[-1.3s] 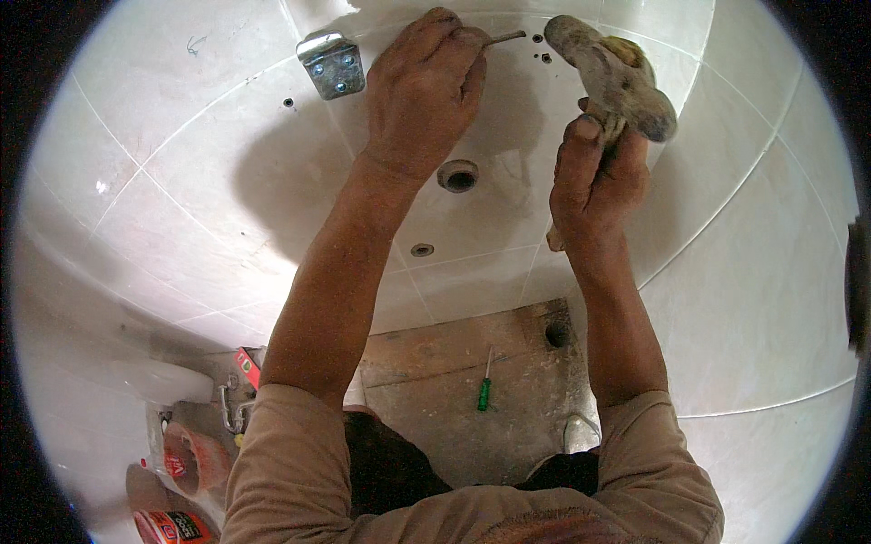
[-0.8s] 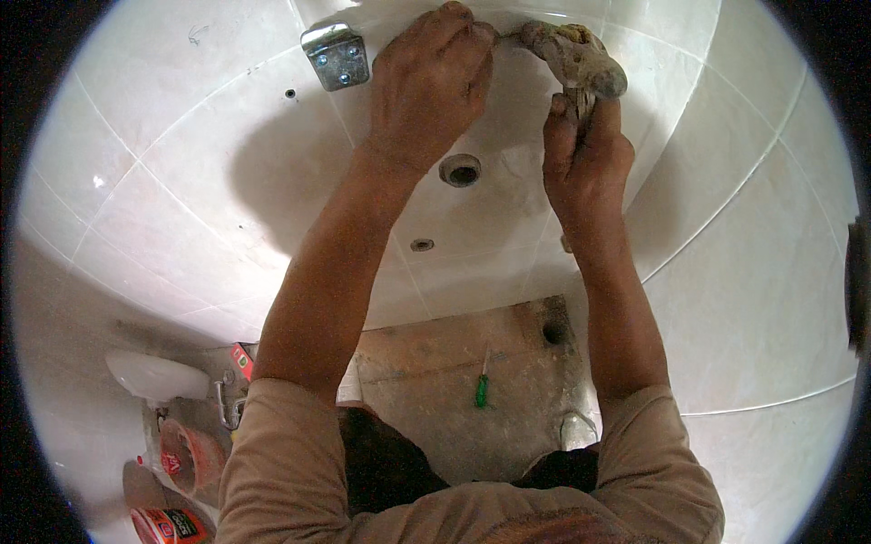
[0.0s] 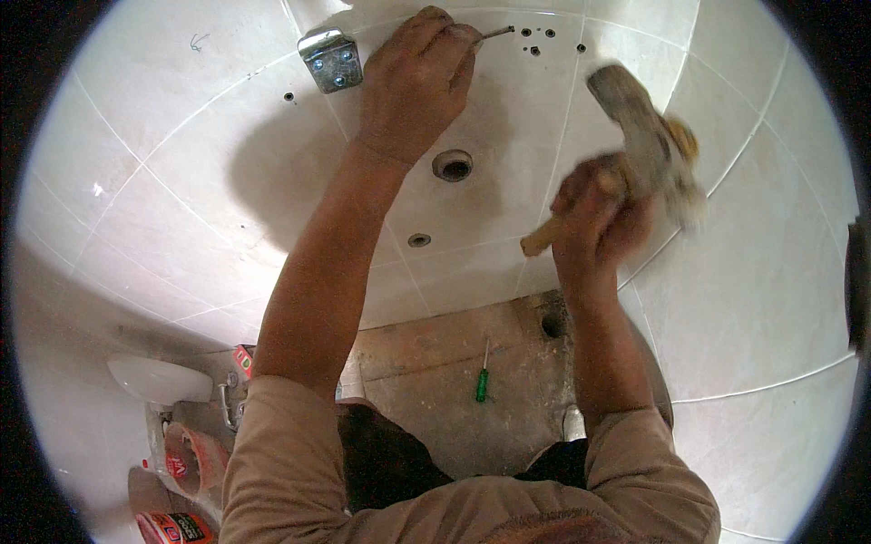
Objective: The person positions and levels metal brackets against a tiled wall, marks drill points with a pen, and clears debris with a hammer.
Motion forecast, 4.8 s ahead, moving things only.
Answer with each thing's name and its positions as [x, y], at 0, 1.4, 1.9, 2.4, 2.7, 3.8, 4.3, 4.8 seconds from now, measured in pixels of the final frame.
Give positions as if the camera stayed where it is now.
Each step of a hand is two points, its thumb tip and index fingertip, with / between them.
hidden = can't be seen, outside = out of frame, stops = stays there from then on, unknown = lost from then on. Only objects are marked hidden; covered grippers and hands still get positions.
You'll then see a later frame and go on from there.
wooden-handled hammer: [619, 174] [586, 218] [604, 99] [601, 96] [593, 96] [599, 240] [587, 238] [581, 152]
long metal nail: [493, 33] [523, 34] [525, 34] [526, 36] [522, 35] [510, 55] stops
left hand: [472, 46]/[473, 37] [497, 35]/[503, 32] [493, 39]/[506, 31] [497, 41]/[506, 33] [498, 41]/[505, 33] [480, 66]/[490, 57] [477, 64]/[491, 54] [477, 59]/[489, 51]
right hand: [592, 167]/[588, 174] [583, 211]/[571, 211] [583, 95]/[590, 98] [574, 98]/[592, 93] [578, 91]/[590, 90] [593, 227]/[583, 234] [576, 228]/[568, 235] [568, 147]/[564, 148]

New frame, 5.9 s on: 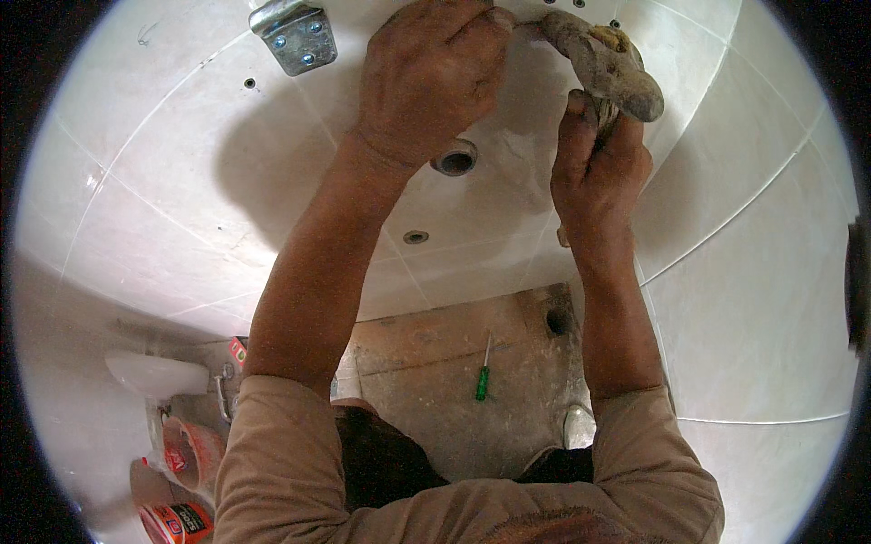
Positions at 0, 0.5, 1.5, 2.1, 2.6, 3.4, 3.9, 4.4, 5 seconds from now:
wooden-handled hammer: [600, 106] [642, 141] [573, 286] [515, 364] [581, 385] [565, 397] stops
long metal nail: [525, 23] [533, 17] [465, 247] [364, 343] hidden hidden hidden hidden hidden
left hand: [499, 26]/[507, 15] [502, 25]/[510, 13] [438, 258]/[442, 245] [351, 339]/[350, 335] [382, 361]/[379, 357] [432, 358]/[432, 354] [434, 356]/[433, 352] [406, 342]/[402, 337] [388, 328]/[385, 323]
right hand: [590, 103]/[590, 106] [592, 109]/[597, 117] [579, 256]/[575, 253] [510, 361]/[518, 354] [556, 356]/[565, 348] [527, 342]/[539, 333] [614, 45]/[625, 35] unknown

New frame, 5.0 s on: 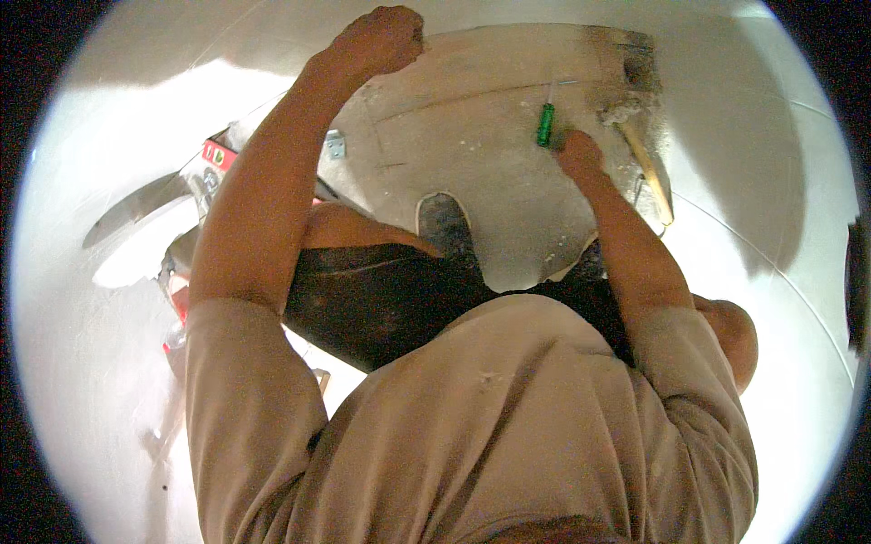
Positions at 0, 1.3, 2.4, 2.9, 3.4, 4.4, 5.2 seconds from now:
left hand: [436, 37]/[428, 31] [416, 119]/[418, 112] unknown
right hand: [571, 145]/[579, 139] [555, 113]/[566, 109] unknown

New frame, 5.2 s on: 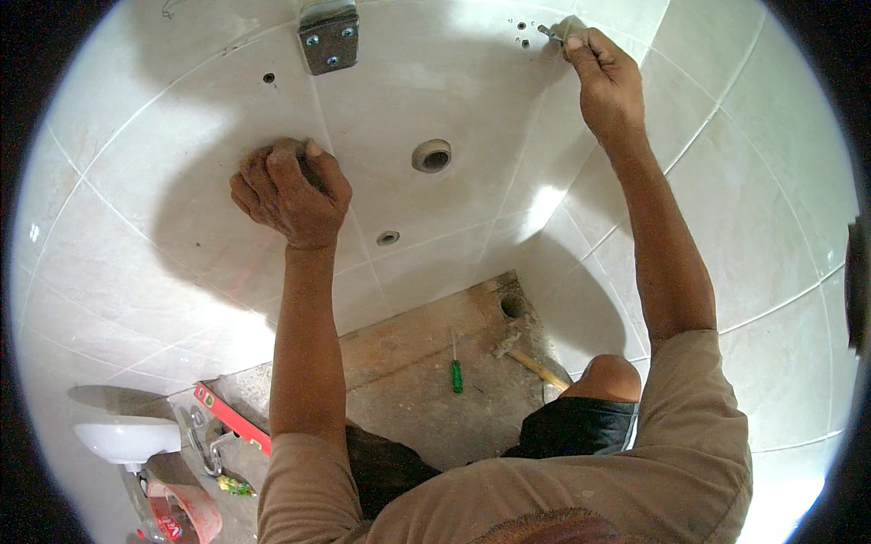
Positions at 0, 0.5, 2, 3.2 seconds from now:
small green wall plug: [550, 33] [536, 21] [520, 26] [522, 46]
left hand: [311, 140]/[297, 145] [312, 139]/[298, 143] [372, 130]/[381, 120] [379, 134]/[385, 124]
right hand: [570, 36]/[564, 48] [545, 29]/[555, 20] [533, 47]/[534, 47] [533, 45]/[526, 50]

